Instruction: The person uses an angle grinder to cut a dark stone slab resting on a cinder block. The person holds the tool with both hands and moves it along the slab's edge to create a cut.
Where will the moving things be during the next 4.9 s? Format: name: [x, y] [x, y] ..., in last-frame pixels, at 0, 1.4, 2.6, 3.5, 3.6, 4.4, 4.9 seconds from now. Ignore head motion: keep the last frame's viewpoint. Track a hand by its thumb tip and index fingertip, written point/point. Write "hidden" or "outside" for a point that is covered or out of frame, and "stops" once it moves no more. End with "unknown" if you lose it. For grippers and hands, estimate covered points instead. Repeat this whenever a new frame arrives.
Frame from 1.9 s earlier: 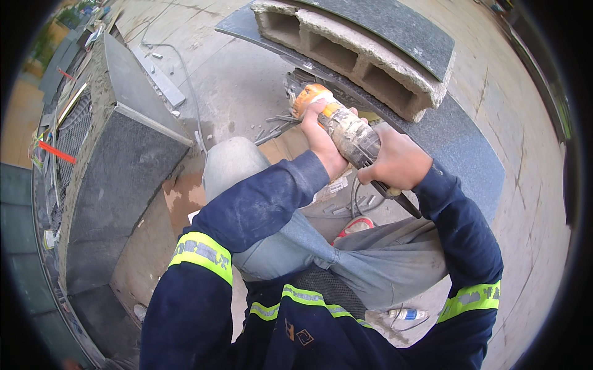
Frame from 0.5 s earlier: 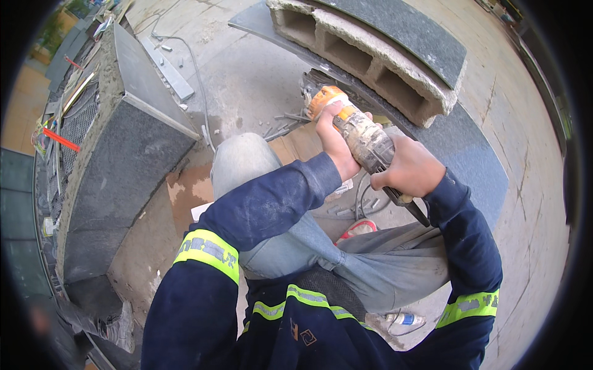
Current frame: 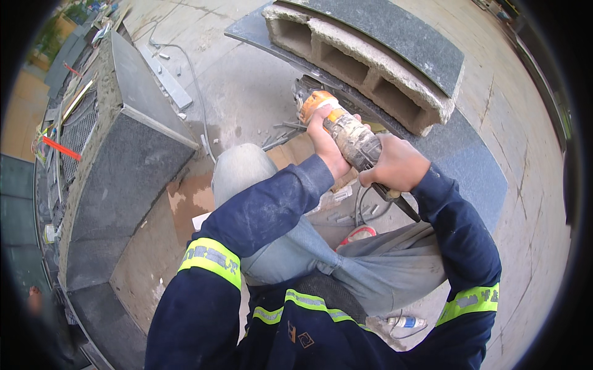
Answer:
dusty orange angle grinder: [347, 132] [357, 146] [345, 133] [359, 147] [361, 148] [358, 145] [351, 136]
left hand: [325, 105]/[347, 112] [337, 118]/[360, 125] [326, 107]/[349, 114] [338, 120]/[360, 126] [339, 121]/[362, 128] [338, 119]/[360, 126] [332, 111]/[352, 117]
right hand: [364, 179]/[376, 163] [377, 198]/[392, 175] [365, 178]/[379, 163] [379, 201]/[394, 176] [380, 203]/[394, 178] [380, 199]/[390, 178] [373, 186]/[382, 169]

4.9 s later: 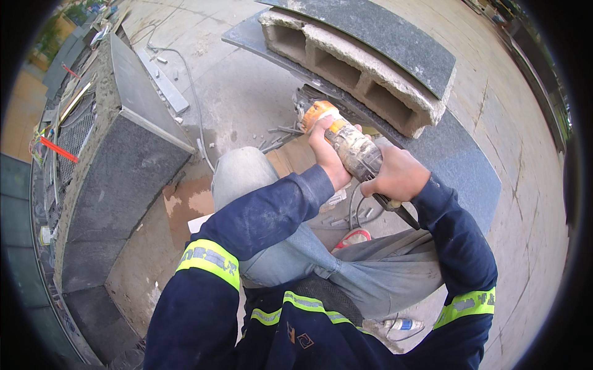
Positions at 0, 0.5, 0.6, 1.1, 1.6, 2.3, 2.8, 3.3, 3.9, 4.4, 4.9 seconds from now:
dusty orange angle grinder: [345, 140] [343, 140] [343, 141] [353, 149] [360, 155] [352, 143] [344, 136] [254, 119] [204, 115] [255, 166] [271, 113]
left hand: [325, 116]/[345, 122] [324, 114]/[344, 121] [324, 115]/[345, 122] [331, 123]/[353, 130] [337, 129]/[358, 135] [329, 120]/[351, 126] [325, 114]/[343, 119] [228, 97]/[247, 94] [184, 101]/[205, 92] [235, 149]/[239, 137] [277, 95]/[268, 94]
right hand: [366, 188]/[375, 172] [366, 189]/[374, 167] [365, 190]/[375, 170] [371, 201]/[386, 180] [379, 210]/[391, 186] [371, 196]/[377, 175] [364, 184]/[371, 163] [287, 167]/[297, 141] [247, 163]/[259, 129] [304, 228]/[302, 178] [311, 196]/[301, 157]

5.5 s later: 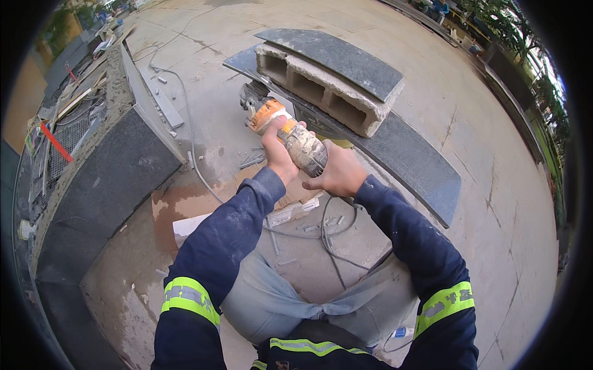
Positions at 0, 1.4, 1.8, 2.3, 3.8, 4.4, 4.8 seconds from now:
dusty orange angle grinder: [291, 135] [311, 147] [311, 144] [315, 144] [308, 136] [313, 140] [315, 141]
left hand: [281, 117]/[290, 118] [301, 132]/[310, 132] [301, 130]/[312, 129] [304, 130]/[314, 131] [298, 121]/[307, 123] [303, 127]/[314, 128] [303, 128]/[313, 127]
right hand: [312, 179]/[325, 158] [330, 189]/[343, 169] [331, 185]/[344, 167] [333, 185]/[347, 165] [327, 173]/[341, 160] [335, 182]/[346, 165] [336, 182]/[347, 167]

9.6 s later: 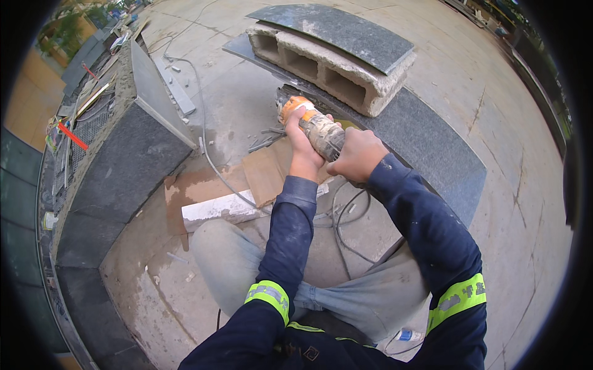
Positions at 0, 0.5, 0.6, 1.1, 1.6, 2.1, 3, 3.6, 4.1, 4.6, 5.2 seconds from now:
left hand: [300, 107]/[315, 109] [297, 102]/[312, 105] [297, 103]/[312, 106] [302, 107]/[317, 109] [305, 111]/[320, 111] [302, 107]/[316, 109] [302, 106]/[317, 108] [308, 112]/[323, 114] [310, 114]/[326, 115] [302, 107]/[317, 109] [300, 105]/[315, 107]
right hand: [334, 169]/[352, 150] [328, 160]/[345, 141] [328, 161]/[346, 141] [334, 168]/[352, 147] [338, 175]/[358, 153] [334, 168]/[352, 148] [331, 166]/[351, 145] [340, 178]/[359, 153] [342, 179]/[361, 158] [334, 167]/[352, 149] [330, 163]/[348, 144]

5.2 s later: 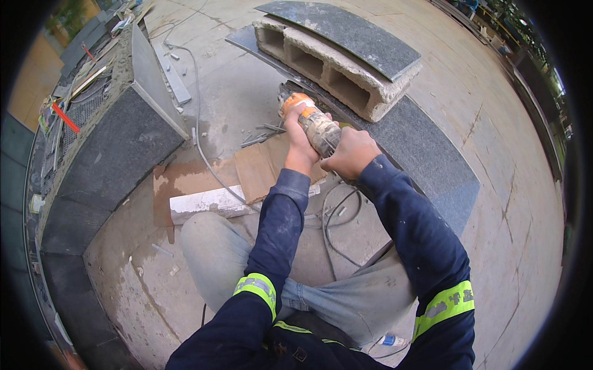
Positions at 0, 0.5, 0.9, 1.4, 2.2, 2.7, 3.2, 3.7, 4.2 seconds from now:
dusty orange angle grinder: [312, 119] [316, 125] [321, 131] [325, 133] [313, 123] [313, 122] [317, 128] [322, 133] [326, 137]
left hand: [301, 103]/[315, 106] [306, 108]/[320, 110] [310, 113]/[325, 115] [314, 115]/[329, 118] [302, 107]/[317, 108] [301, 105]/[315, 109] [306, 111]/[321, 113] [311, 116]/[327, 118] [315, 119]/[330, 121]
right hand: [326, 165]/[346, 147] [332, 174]/[353, 154] [338, 181]/[359, 160] [342, 186]/[362, 165] [329, 169]/[347, 152] [329, 169]/[344, 149] [331, 178]/[353, 155] [338, 185]/[358, 161] [345, 192]/[364, 163]

